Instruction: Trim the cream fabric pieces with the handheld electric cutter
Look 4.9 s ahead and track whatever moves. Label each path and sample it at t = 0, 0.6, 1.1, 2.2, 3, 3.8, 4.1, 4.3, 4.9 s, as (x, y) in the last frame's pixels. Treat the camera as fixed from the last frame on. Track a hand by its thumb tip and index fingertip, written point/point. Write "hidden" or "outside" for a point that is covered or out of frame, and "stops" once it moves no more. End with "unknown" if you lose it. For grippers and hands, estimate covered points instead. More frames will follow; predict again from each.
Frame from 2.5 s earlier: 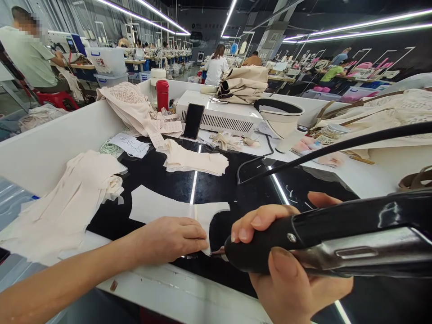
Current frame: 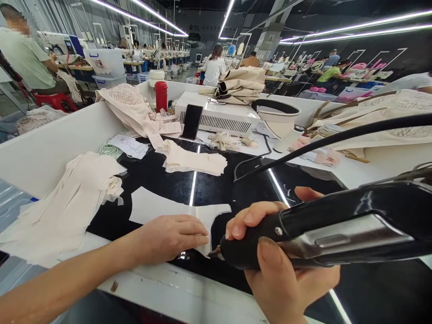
black handheld electric cutter: (324, 229) (390, 220) (375, 215) (382, 226) (378, 230) (370, 211) (343, 207) (341, 207) (359, 212)
cream fabric piece: (180, 213) (181, 231) (174, 227) (174, 229) (176, 228) stops
left hand: (194, 241)/(210, 246) (201, 247)/(219, 259) (226, 246)/(230, 243) (225, 247)/(229, 241) (214, 241)/(222, 244) (208, 237)/(217, 242) stops
right hand: (256, 226)/(297, 190) (311, 205)/(366, 186) (298, 204)/(342, 201) (304, 214)/(344, 209) (294, 215)/(340, 210) (302, 204)/(345, 178) (284, 201)/(326, 176) (277, 200)/(321, 176) (290, 202)/(336, 181)

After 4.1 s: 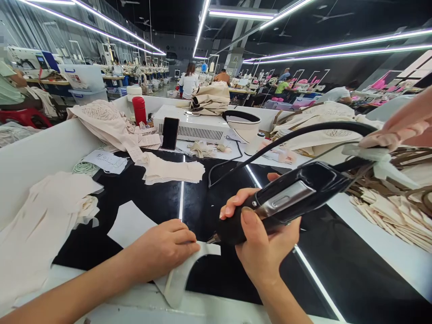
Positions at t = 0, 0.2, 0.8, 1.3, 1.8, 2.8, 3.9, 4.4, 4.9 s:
black handheld electric cutter: (282, 202) (281, 201) (294, 204) (296, 214) (307, 218) (313, 228) (315, 243) (294, 219) (285, 217)
cream fabric piece: (161, 241) (161, 241) (161, 241) (159, 241) (159, 242) (160, 240) (158, 232) (157, 236) (158, 237)
left hand: (192, 247)/(199, 250) (192, 248)/(199, 250) (192, 246)/(200, 250) (190, 248)/(199, 250) (190, 247)/(199, 250) (171, 248)/(195, 240) (200, 277)/(200, 251) (202, 311)/(203, 257) (204, 315)/(205, 260)
right hand: (241, 202)/(270, 176) (237, 201)/(266, 176) (247, 202)/(278, 179) (246, 213)/(276, 185) (256, 213)/(288, 188) (256, 222)/(292, 197) (244, 232)/(291, 209) (238, 214)/(273, 203) (229, 216)/(262, 210)

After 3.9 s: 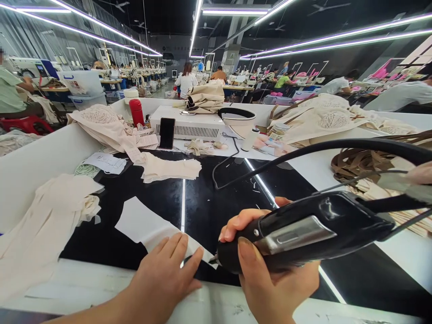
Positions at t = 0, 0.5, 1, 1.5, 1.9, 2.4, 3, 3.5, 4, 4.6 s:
black handheld electric cutter: (300, 234) (281, 212) (273, 211) (264, 206) (262, 207) (266, 215) (252, 205) (246, 200) (234, 196) (281, 199)
left hand: (200, 274)/(199, 249) (203, 308)/(202, 255) (205, 312)/(204, 257) (203, 313)/(204, 261) (203, 319)/(204, 265) (197, 308)/(193, 261) (195, 309)/(193, 261) (196, 307)/(193, 261) (183, 264)/(188, 254) (180, 249)/(183, 240)
right hand: (235, 227)/(278, 202) (229, 210)/(262, 197) (222, 212)/(252, 205) (217, 205)/(248, 194) (216, 206)/(243, 197) (211, 216)/(245, 204) (208, 205)/(236, 194) (206, 201)/(234, 187) (202, 198)/(220, 189) (244, 200)/(262, 180)

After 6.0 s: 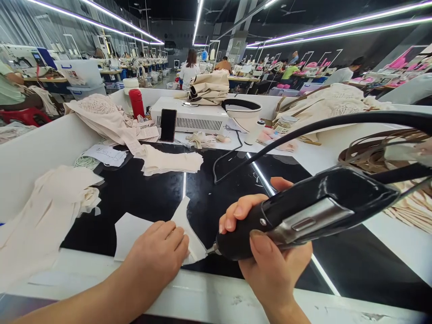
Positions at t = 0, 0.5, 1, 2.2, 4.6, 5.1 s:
black handheld electric cutter: (304, 214) (309, 214) (303, 213) (268, 196) (276, 203) (279, 199)
cream fabric piece: (162, 238) (161, 237) (161, 235) (162, 236) hidden (170, 258)
left hand: (183, 242)/(184, 246) (198, 257)/(202, 254) (197, 255)/(202, 251) (192, 254)/(202, 250) unknown
right hand: (252, 224)/(276, 180) (250, 221)/(276, 180) (249, 221)/(274, 182) (231, 198)/(256, 168) (223, 208)/(248, 185) (228, 205)/(253, 176)

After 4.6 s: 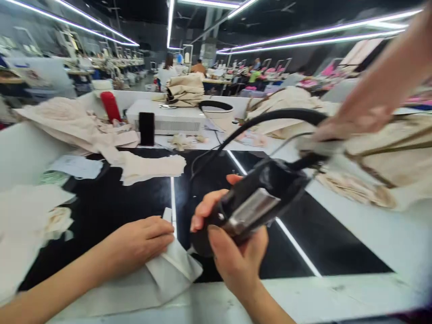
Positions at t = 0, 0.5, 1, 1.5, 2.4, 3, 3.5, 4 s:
black handheld electric cutter: (250, 205) (243, 201) (244, 201) (242, 196) (225, 193) (222, 192) (215, 191) (202, 184)
right hand: (201, 217)/(224, 188) (206, 213)/(227, 179) (206, 214)/(227, 179) (204, 209)/(228, 174) (193, 202)/(209, 191) (192, 205)/(212, 179) (191, 204)/(214, 170) (180, 189)/(203, 164)

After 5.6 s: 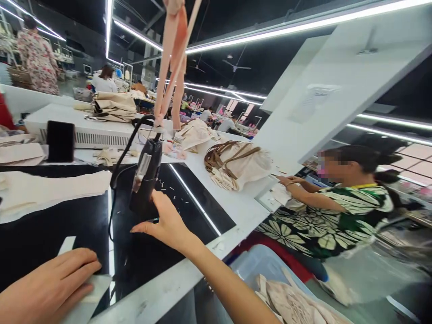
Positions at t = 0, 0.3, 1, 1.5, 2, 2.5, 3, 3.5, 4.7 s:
cream fabric piece: hidden hidden (78, 300) (67, 305) (71, 307) (77, 319) (79, 319) (83, 320) hidden
teal-handled thread snips: hidden (155, 223) (169, 221) (151, 251) (131, 256) (121, 275) (117, 282) (114, 285) hidden
right hand: (129, 229)/(140, 190) (153, 235)/(155, 214) (171, 221)/(169, 229) (147, 255)/(135, 248) (135, 257)/(122, 259) (126, 272)/(117, 286) (122, 278)/(109, 286) (119, 278)/(113, 294) unknown

